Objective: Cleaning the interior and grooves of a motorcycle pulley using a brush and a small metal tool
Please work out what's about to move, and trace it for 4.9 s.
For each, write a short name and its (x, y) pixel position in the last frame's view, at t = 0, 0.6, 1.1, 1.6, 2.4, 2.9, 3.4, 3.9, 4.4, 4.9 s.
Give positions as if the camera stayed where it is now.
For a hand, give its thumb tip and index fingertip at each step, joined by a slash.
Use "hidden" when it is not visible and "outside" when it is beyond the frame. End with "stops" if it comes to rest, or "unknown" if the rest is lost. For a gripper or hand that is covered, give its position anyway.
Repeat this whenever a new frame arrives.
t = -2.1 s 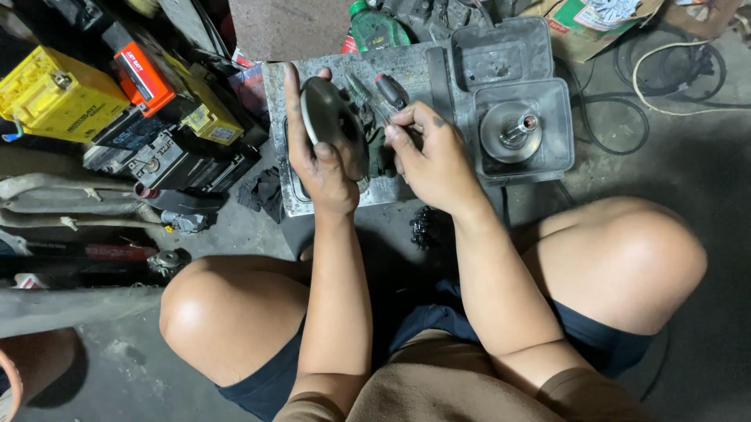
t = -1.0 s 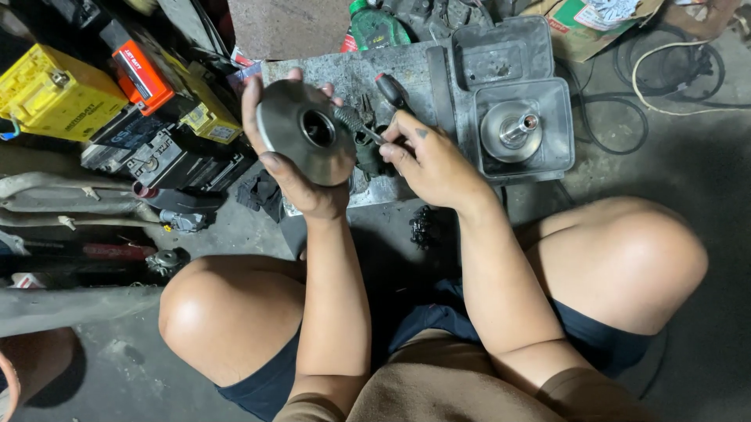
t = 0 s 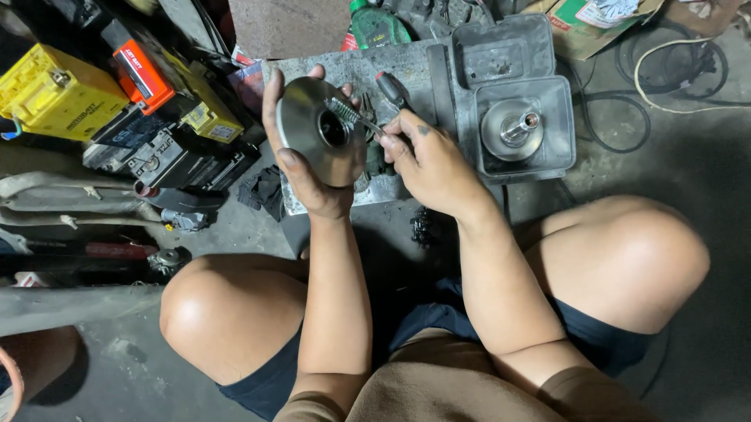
round metal pulley half: (323, 131) (311, 132) (305, 132) (301, 132) (304, 132) (314, 131) (354, 133) (369, 141) (347, 131) (329, 130)
green-handled toothbrush: (379, 131) (381, 133) (387, 133) (382, 164) (377, 167) (387, 137) (399, 113) (403, 116) (384, 127) (390, 128)
left hand: (284, 154)/(277, 75) (265, 152)/(262, 80) (246, 151)/(247, 80) (241, 150)/(243, 84) (252, 147)/(249, 87) (265, 138)/(267, 74) (322, 148)/(334, 69) (339, 155)/(354, 76) (308, 148)/(313, 63) (290, 147)/(286, 67)
right hand: (392, 143)/(387, 139) (392, 141)/(393, 134) (398, 143)/(397, 133) (389, 171)/(390, 164) (387, 174)/(386, 169) (395, 149)/(394, 141) (403, 128)/(409, 120) (406, 128)/(412, 124) (391, 141)/(397, 137) (398, 142)/(402, 137)

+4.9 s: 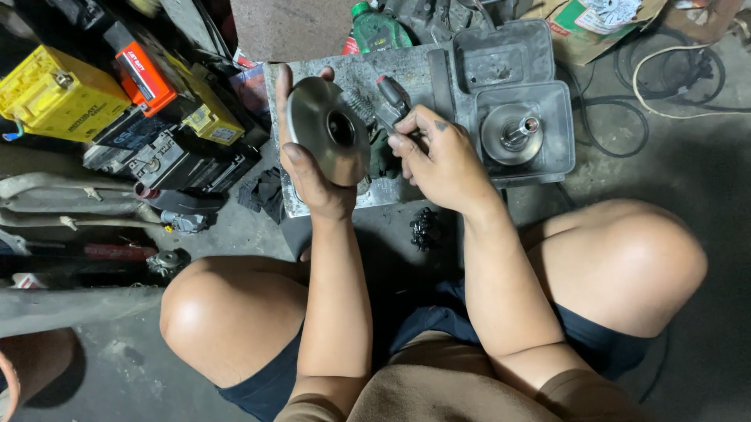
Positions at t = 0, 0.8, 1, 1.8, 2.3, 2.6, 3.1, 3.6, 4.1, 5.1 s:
round metal pulley half: (329, 131) (317, 135) (326, 136) (330, 137) (331, 140) (345, 140) (356, 140) (349, 138) (329, 134) (306, 137)
green-handled toothbrush: (390, 130) (386, 135) (394, 123) (404, 120) (398, 130) (401, 119) (399, 120) (379, 151) (386, 156) (376, 171)
left hand: (290, 149)/(287, 69) (248, 148)/(271, 71) (255, 146)/(282, 71) (253, 136)/(297, 65) (257, 129)/(305, 69) (282, 126)/(324, 70) (316, 129)/(336, 74) (288, 131)/(332, 72) (268, 133)/(298, 70) (246, 154)/(251, 88)
right hand: (398, 144)/(401, 139) (396, 146)/(394, 141) (400, 135)/(404, 131) (411, 131)/(414, 122) (404, 140)/(408, 132) (406, 128)/(414, 121) (405, 131)/(412, 127) (385, 160)/(391, 149) (391, 167)/(393, 157) (385, 180)/(384, 172)

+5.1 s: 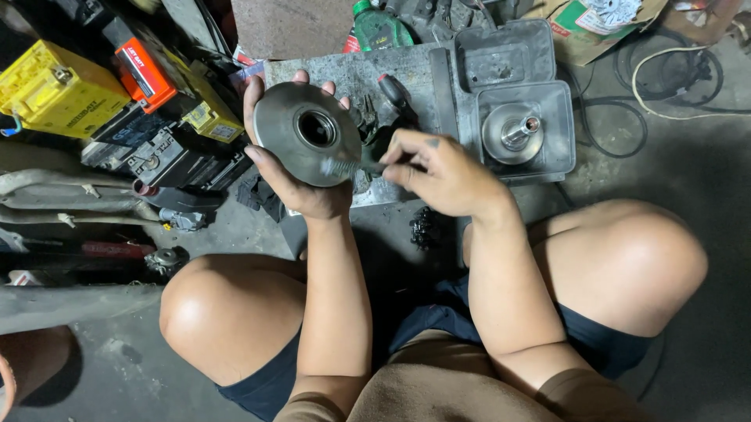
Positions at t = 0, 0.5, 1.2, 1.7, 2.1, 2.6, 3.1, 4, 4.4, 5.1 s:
round metal pulley half: (309, 132) (325, 132) (335, 130) (347, 130) (379, 100) (388, 97) (332, 132) (289, 136) (292, 138) (281, 140)
green-handled toothbrush: (379, 168) (396, 127) (406, 116) (394, 133) (458, 99) (459, 99) (393, 129) (355, 148) (355, 149) (364, 106)
left hand: (247, 149)/(253, 82) (261, 135)/(286, 71) (280, 130)/(298, 67) (307, 105)/(296, 83) (288, 111)/(332, 73) (323, 132)/(341, 70) (389, 166)/(275, 74) (262, 158)/(245, 78) (270, 157)/(252, 79) (222, 163)/(235, 84)
right hand: (388, 177)/(387, 169) (403, 137)/(407, 127) (415, 126)/(420, 120) (368, 163)/(387, 143) (429, 110)/(438, 97) (445, 97)/(446, 92) (378, 139)/(375, 140) (366, 152)/(363, 143) (357, 145)/(360, 146) (373, 116)/(373, 105)

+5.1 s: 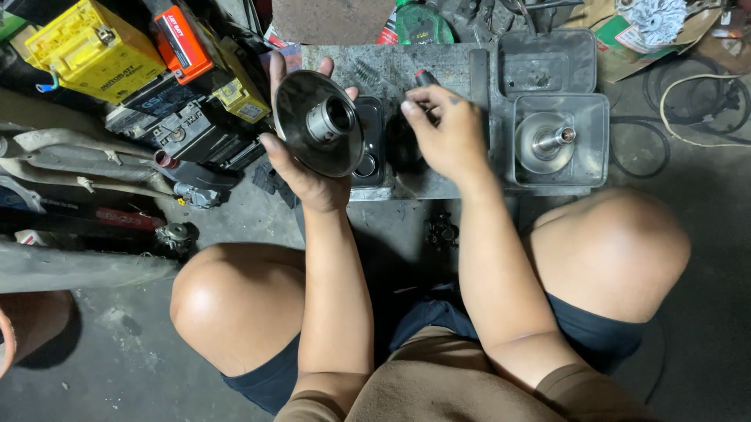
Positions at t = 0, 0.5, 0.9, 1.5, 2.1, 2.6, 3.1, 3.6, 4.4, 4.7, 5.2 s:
round metal pulley half: (322, 122) (331, 124) (323, 124) (319, 124) (331, 123) (330, 123) (326, 126) (333, 130) (309, 117) (305, 121) (311, 119)
green-handled toothbrush: (402, 97) (371, 161) (379, 157) (383, 157) (404, 157) (409, 140) (406, 147) (409, 116) (379, 135) (391, 126) (383, 154)
left hand: (264, 138)/(279, 60) (269, 149)/(281, 67) (259, 166)/(263, 76) (254, 164)/(257, 75) (257, 155)/(279, 63) (254, 133)/(295, 58) (246, 127)/(298, 57) (252, 114)/(313, 59) (242, 114)/(281, 61) (234, 117)/(280, 63) (241, 125)/(281, 63)
right hand: (410, 109)/(410, 98) (391, 169)/(380, 158) (397, 168)/(385, 158) (403, 166)/(391, 157) (423, 161)/(413, 153) (426, 144)/(422, 134) (425, 152)/(416, 142) (420, 122)/(416, 112) (394, 154)/(387, 128) (409, 134)/(393, 119) (403, 162)/(390, 160)

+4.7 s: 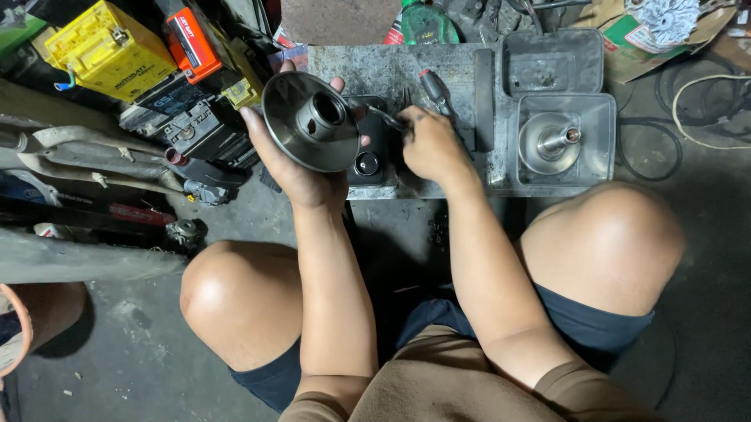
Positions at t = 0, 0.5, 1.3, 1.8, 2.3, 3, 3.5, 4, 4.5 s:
round metal pulley half: (313, 121) (320, 119) (322, 121) (352, 128) (342, 122) (348, 123) (347, 119) (341, 118) (348, 116)
green-handled toothbrush: (399, 127) (390, 154) (399, 153) (419, 116) (413, 143) (415, 138) (416, 125) (409, 160) (406, 138)
left hand: (245, 116)/(290, 64) (251, 124)/(291, 64) (259, 120)/(299, 62) (294, 103)/(348, 72) (285, 92)/(320, 77) (298, 86)/(332, 82) (300, 84)/(339, 71) (303, 111)/(310, 63) (302, 107)/(326, 59)
right hand: (416, 135)/(401, 119) (409, 162)/(397, 160) (416, 159)/(407, 151) (433, 122)/(430, 113) (424, 147)/(417, 152) (424, 144)/(420, 145) (425, 128)/(421, 129) (417, 173)/(420, 188) (412, 149)/(408, 151)

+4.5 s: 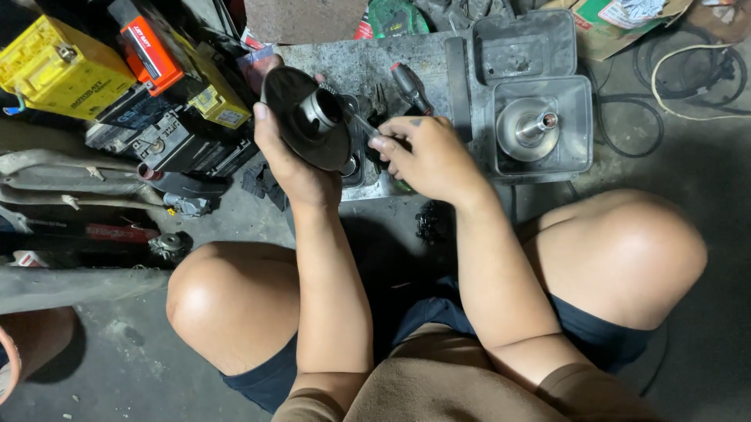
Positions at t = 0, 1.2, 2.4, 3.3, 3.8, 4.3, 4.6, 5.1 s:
round metal pulley half: (309, 117) (302, 119) (309, 117) (316, 123) (317, 122) (310, 120) (312, 119) (328, 119)
green-handled toothbrush: (374, 134) (375, 157) (384, 111) (388, 137) (390, 118) (374, 140) (379, 150) (383, 129)
left hand: (257, 112)/(280, 59) (245, 120)/(265, 60) (249, 111)/(284, 59) (260, 120)/(289, 66) (271, 111)/(294, 68) (270, 111)/(281, 69) (268, 110)/(284, 70) (311, 108)/(296, 68)
right hand: (381, 145)/(378, 147) (385, 167)/(377, 184) (394, 127)/(385, 126) (398, 150)/(393, 150) (399, 134)/(392, 128) (382, 150)/(382, 135) (391, 158)/(389, 142) (392, 139)/(397, 128)

